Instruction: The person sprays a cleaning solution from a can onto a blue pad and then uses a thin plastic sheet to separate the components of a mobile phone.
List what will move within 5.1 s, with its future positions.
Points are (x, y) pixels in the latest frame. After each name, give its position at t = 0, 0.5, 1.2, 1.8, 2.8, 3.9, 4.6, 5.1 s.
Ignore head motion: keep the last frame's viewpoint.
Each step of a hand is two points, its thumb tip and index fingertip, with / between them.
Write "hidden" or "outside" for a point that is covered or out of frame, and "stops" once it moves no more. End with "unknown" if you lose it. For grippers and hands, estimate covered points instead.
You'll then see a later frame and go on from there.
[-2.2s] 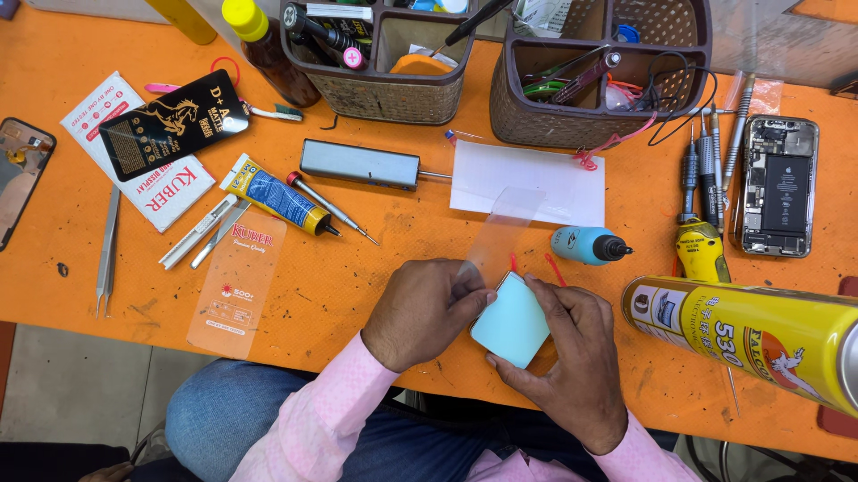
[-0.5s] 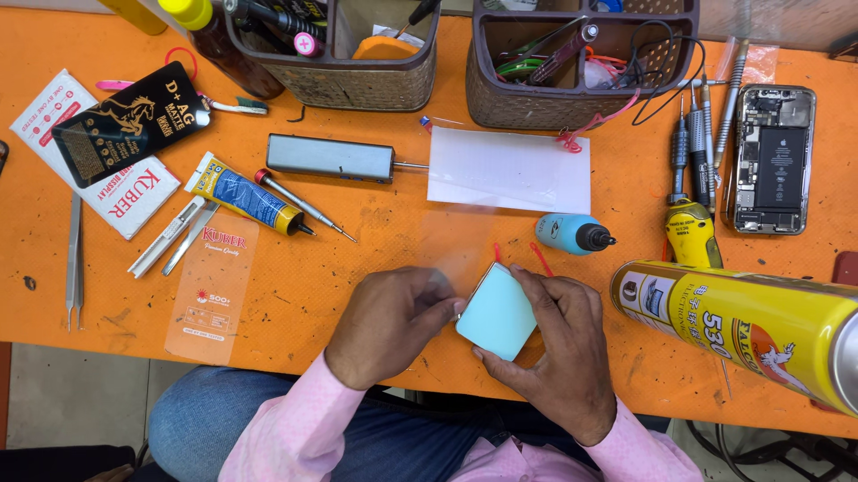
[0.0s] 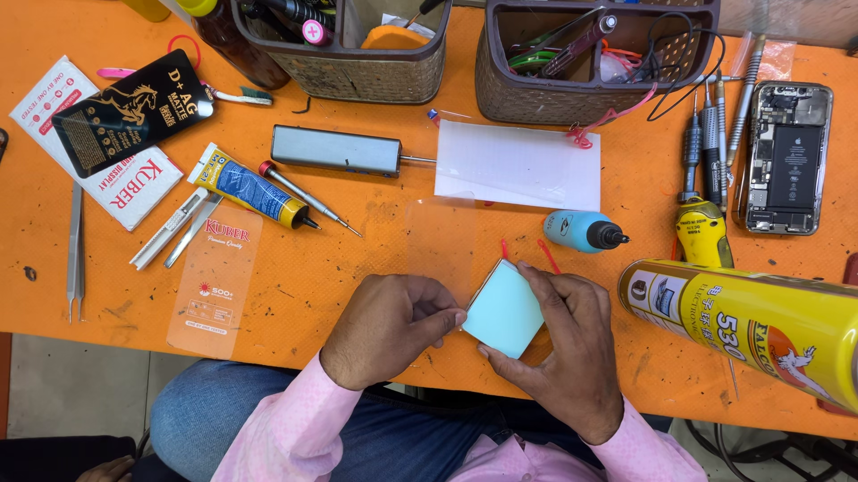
clear plastic sheet: (441, 250) (460, 248) (511, 232) (509, 223) (504, 219) (471, 249) (449, 242) (442, 247)
left hand: (460, 316)/(451, 318) (472, 297)/(466, 299) (482, 279)/(466, 283) (485, 284)/(473, 285) (494, 269)/(477, 272) (457, 325)/(448, 321) (447, 319)/(442, 324) (446, 321)/(443, 326)
right hand: (488, 351)/(525, 265) (487, 352)/(526, 266) (488, 350)/(523, 264) (489, 350)/(526, 264) (492, 350)/(525, 267) (493, 363)/(523, 269) (496, 360)/(492, 270) (470, 350)/(508, 282)

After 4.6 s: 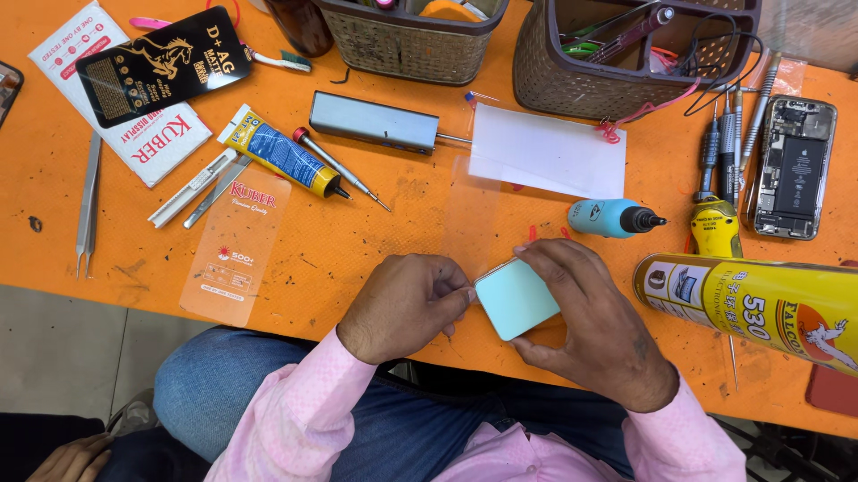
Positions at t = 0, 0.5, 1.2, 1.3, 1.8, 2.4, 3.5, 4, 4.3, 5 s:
clear plastic sheet: (475, 221) (467, 225) (482, 230) (486, 229) (490, 205) (479, 202) (456, 198) stops
yellow spray can: (751, 305) (751, 305) (751, 305) (751, 305) (751, 305) (751, 305) (809, 306) (594, 293) (563, 281) (656, 288)
left hand: (470, 296)/(462, 303) (468, 299)/(462, 305) (476, 300)/(468, 308) (477, 294)/(468, 302) (475, 265)/(461, 267) (474, 267)/(463, 277) (465, 262)/(459, 232) (450, 260)/(456, 231) stops
right hand: (515, 339)/(522, 248) (488, 329)/(533, 262) (502, 312)/(548, 261) (497, 314)/(551, 260) (498, 342)/(523, 254) (489, 339)/(517, 251) (766, 319)/outside (550, 334)/(508, 285) (519, 322)/(471, 265) (598, 325)/(619, 267)

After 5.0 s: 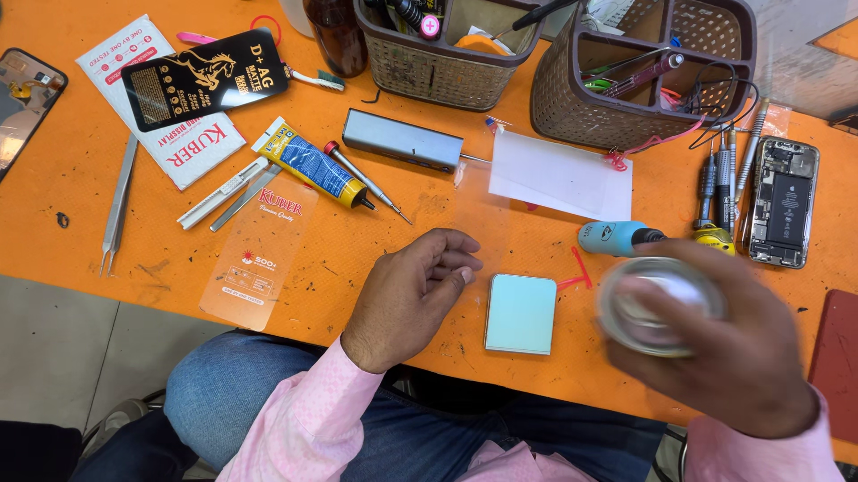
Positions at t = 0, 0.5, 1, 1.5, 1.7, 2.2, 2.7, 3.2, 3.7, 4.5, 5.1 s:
clear plastic sheet: (483, 217) (472, 221) (499, 225) (516, 231) (513, 234) (497, 234) (484, 240) (493, 241) (495, 239) (484, 262) (481, 272)
yellow spray can: (664, 305) (751, 342) (731, 340) stops
left hand: (466, 271)/(469, 249) (486, 288)/(478, 280) (489, 282)/(482, 284) (493, 281)/(483, 284) (493, 284)/(483, 285) (490, 292)/(478, 296) (488, 301)/(468, 315) (487, 295)/(477, 304) (490, 288)/(480, 295) (485, 315)/(478, 315) (482, 323)/(475, 326)
right hand: (611, 338)/(638, 282) (800, 371)/(837, 323) (545, 397)/(606, 327) (496, 359)/(532, 272) stops

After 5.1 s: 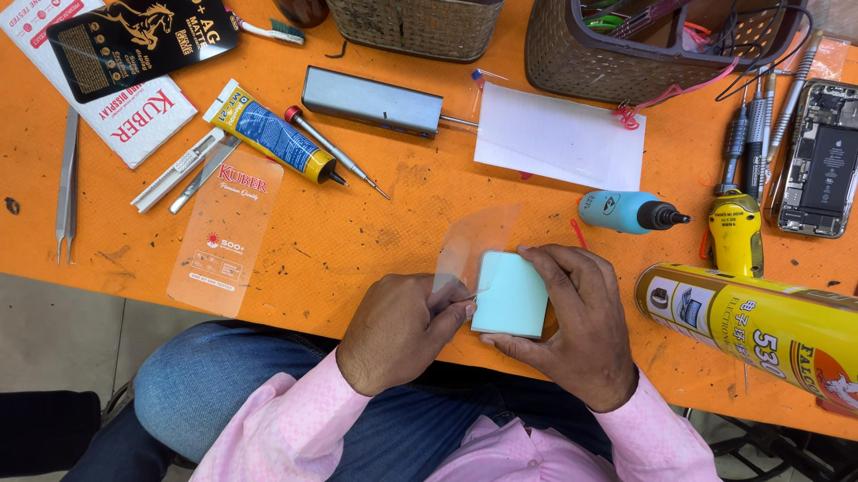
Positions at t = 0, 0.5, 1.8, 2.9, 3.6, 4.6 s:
clear plastic sheet: (469, 249) (462, 266) (448, 259) (466, 243) (510, 249) (521, 201)
light blue folded phone body: (511, 296) (510, 295) (512, 295) (512, 295) (525, 316) (515, 298)
light blue phone back cover: (511, 295) (510, 294) (512, 294) (512, 294) (525, 315) (515, 297)
left hand: (469, 307)/(463, 308) (463, 317)/(462, 319) (469, 303)/(462, 311) (468, 299)/(461, 307) (471, 290)/(468, 291) (475, 263)/(463, 257)
right hand: (487, 338)/(526, 251) (487, 338)/(526, 252) (488, 338)/(525, 252) (488, 340)/(526, 251) (514, 380)/(556, 267) (487, 342)/(531, 252)

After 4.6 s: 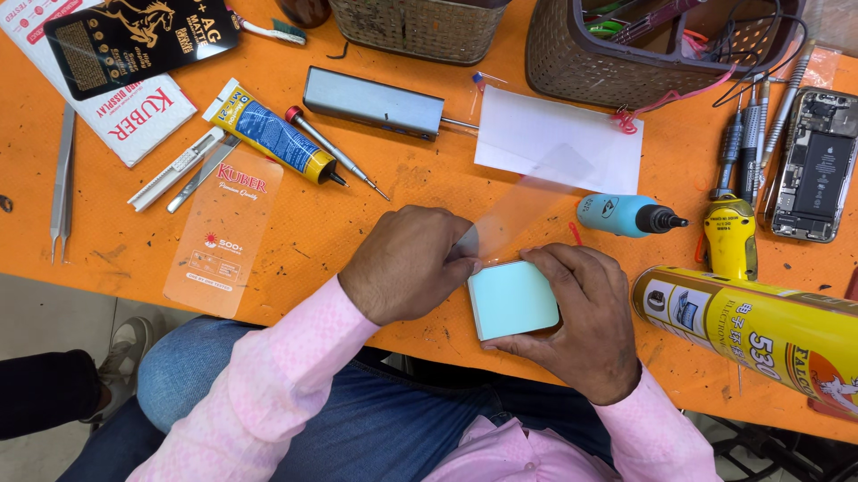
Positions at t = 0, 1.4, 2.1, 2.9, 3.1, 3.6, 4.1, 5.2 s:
clear plastic sheet: (520, 205) (465, 214) (468, 234) (480, 288) (474, 296) (459, 281) (465, 292) (445, 273)
left hand: (474, 266)/(462, 260) (473, 274)/(462, 286) (475, 300)/(461, 308) (469, 320)/(458, 336) (471, 324)/(458, 338) (469, 323)/(450, 340) (474, 316)/(466, 323) (470, 323)/(465, 331)
right hand: (485, 345)/(529, 256) (478, 341)/(525, 262) (479, 338)/(531, 263) (483, 332)/(534, 264) (483, 332)/(532, 262) (483, 331)/(533, 263) (494, 326)/(528, 261) (493, 327)/(531, 264)

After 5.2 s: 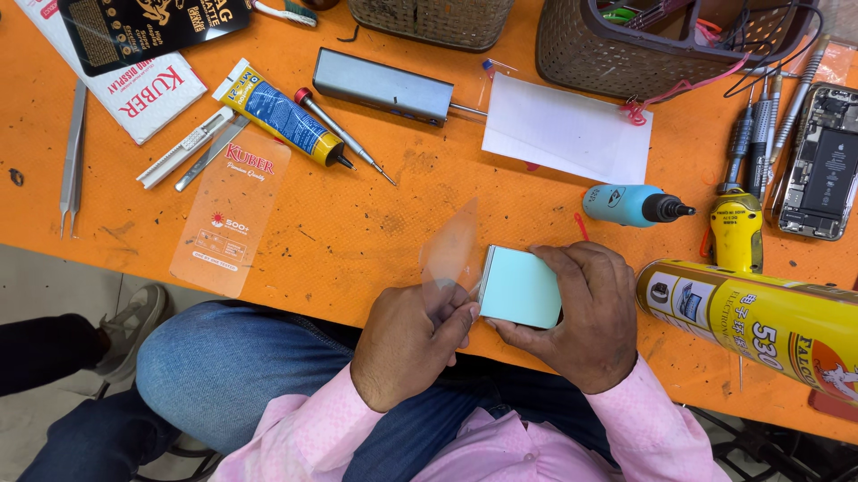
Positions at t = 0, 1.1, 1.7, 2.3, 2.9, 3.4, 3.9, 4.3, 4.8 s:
clear plastic sheet: (450, 257) (508, 204) (472, 193) (457, 200) (431, 185) (447, 143) (467, 129) stops
light blue phone back cover: (521, 287) (522, 291) (523, 291) (526, 319) (520, 351) (517, 355) (526, 354) (538, 350) (433, 193)
left hand: (474, 308)/(468, 316) (493, 254)/(488, 250) (484, 269)/(478, 268) (472, 276)/(463, 270) (457, 259)/(449, 254) (441, 218)/(399, 156) (505, 399)/(503, 288) (501, 360)/(522, 350) (421, 228)/(432, 212)
right hand: (495, 313)/(538, 251) (494, 322)/(535, 253) (501, 317)/(538, 254) (542, 327)/(556, 306) (538, 373)/(541, 359) (534, 383)/(534, 361) (543, 371)/(548, 354) (543, 361)/(556, 347) (501, 336)/(537, 245)

